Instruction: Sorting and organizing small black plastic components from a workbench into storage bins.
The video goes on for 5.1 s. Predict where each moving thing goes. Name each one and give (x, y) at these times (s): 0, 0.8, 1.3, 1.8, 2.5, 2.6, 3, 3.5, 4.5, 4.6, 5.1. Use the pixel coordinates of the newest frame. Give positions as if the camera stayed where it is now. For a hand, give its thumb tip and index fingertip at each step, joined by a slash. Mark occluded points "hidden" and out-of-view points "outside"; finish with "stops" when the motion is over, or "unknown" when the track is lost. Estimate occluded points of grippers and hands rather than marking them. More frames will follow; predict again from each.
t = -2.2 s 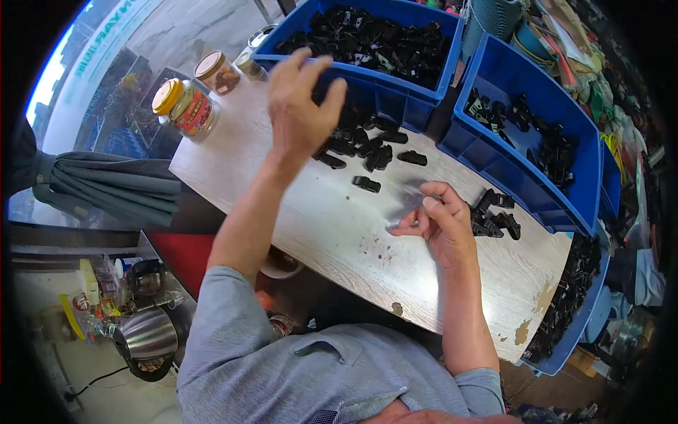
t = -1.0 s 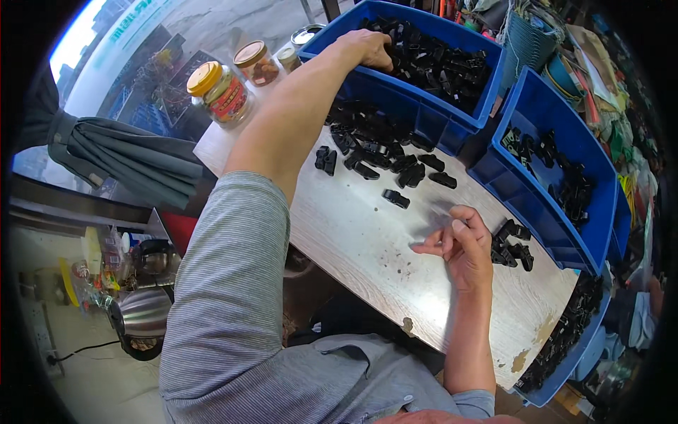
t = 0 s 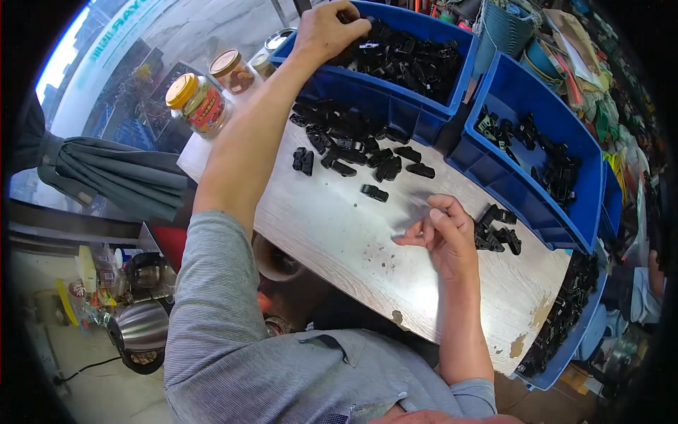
handful of black plastic clips: (349, 23) (334, 108) hidden hidden hidden hidden hidden hidden hidden hidden hidden
left hand: (364, 22)/(353, 19) (346, 107)/(332, 92) (225, 192)/(219, 182) (311, 151)/(286, 119) (272, 176)/(256, 160) (276, 176)/(260, 162) (286, 178)/(271, 160) (373, 53)/(359, 14) (364, 58)/(358, 50) (363, 54)/(356, 47) (374, 60)/(371, 42)
right hand: (435, 212)/(427, 199) (437, 210)/(428, 197) (447, 206)/(433, 191) (447, 208)/(433, 193) (447, 206)/(434, 192) (444, 207)/(432, 191) (436, 207)/(429, 193) (437, 212)/(430, 199) (441, 213)/(434, 200) (441, 212)/(432, 200) (435, 211)/(427, 199)

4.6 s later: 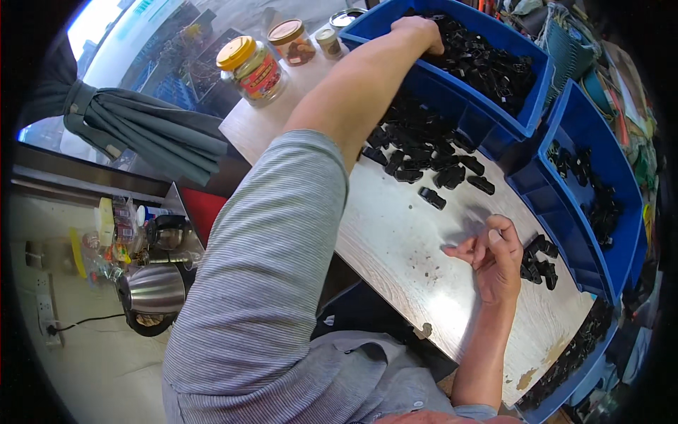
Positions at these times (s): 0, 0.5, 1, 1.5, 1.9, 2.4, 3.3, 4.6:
handful of black plastic clips: hidden hidden hidden hidden (463, 48) (426, 22) hidden hidden
left hand: (435, 51)/(429, 42) (448, 59)/(445, 40) (467, 89)/(465, 52) (462, 82)/(468, 59) (468, 68)/(470, 42) (451, 34)/(434, 6) (468, 80)/(469, 47) (473, 90)/(477, 68)

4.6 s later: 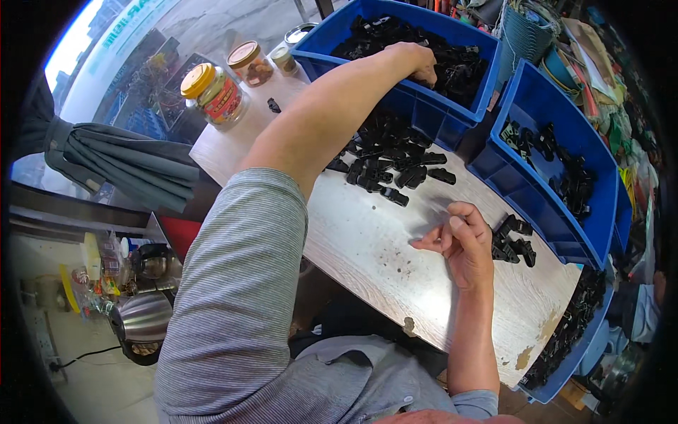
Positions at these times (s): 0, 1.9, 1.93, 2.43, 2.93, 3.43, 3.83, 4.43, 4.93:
handful of black plastic clips: hidden hidden hidden hidden hidden hidden (433, 68) (372, 101) hidden
left hand: (424, 86)/(426, 64) (449, 92)/(449, 54) (451, 97)/(451, 60) (441, 98)/(458, 71) (435, 97)/(447, 76) (430, 90)/(443, 78) (437, 70)/(437, 65) (391, 94)/(391, 83) (395, 94)/(394, 83)

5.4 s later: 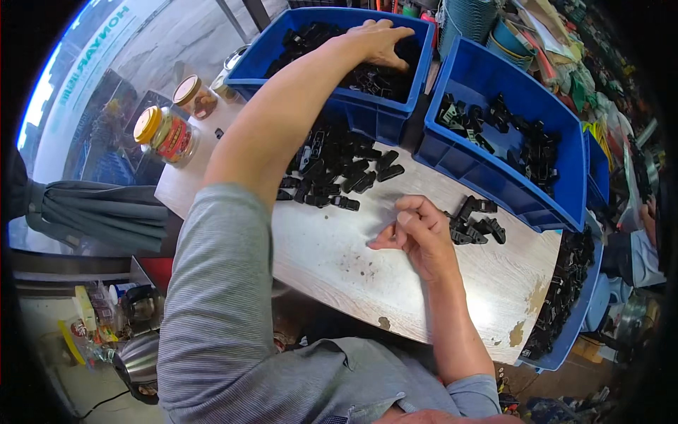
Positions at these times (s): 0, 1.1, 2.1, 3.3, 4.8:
handful of black plastic clips: hidden (406, 63) (343, 43) hidden hidden
left hand: (406, 67)/(410, 30) (398, 75)/(408, 55) (362, 52)/(353, 30) (267, 235)/(257, 222) (279, 280)/(277, 276)
right hand: (403, 214)/(397, 205) (408, 213)/(399, 204) (402, 213)/(396, 203) (405, 207)/(396, 194) (441, 192)/(439, 179)

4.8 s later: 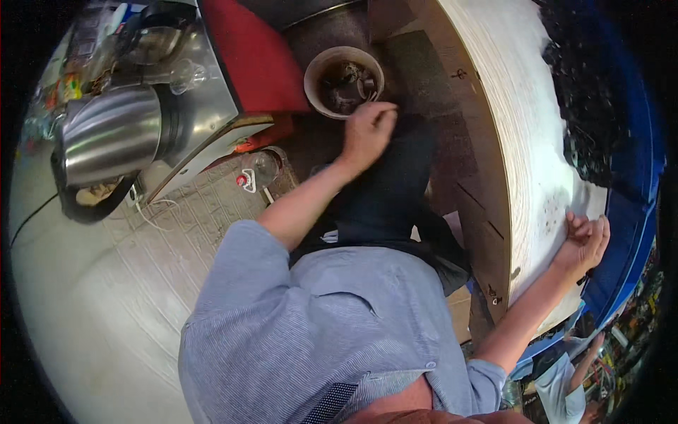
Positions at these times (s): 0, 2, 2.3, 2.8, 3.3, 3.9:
black plastic clip: hidden hidden hidden hidden (329, 112) (475, 106)
left hand: (393, 115)/(393, 109) (346, 89)/(344, 90) (354, 91)/(349, 93) (353, 92)/(350, 94) (330, 101)/(331, 99) (464, 102)/(476, 96)
right hand: (598, 227)/(599, 216) (618, 231)/(609, 224) (622, 246)/(613, 237) (616, 234)/(603, 227) (607, 222)/(599, 220) (581, 258)/(579, 257)

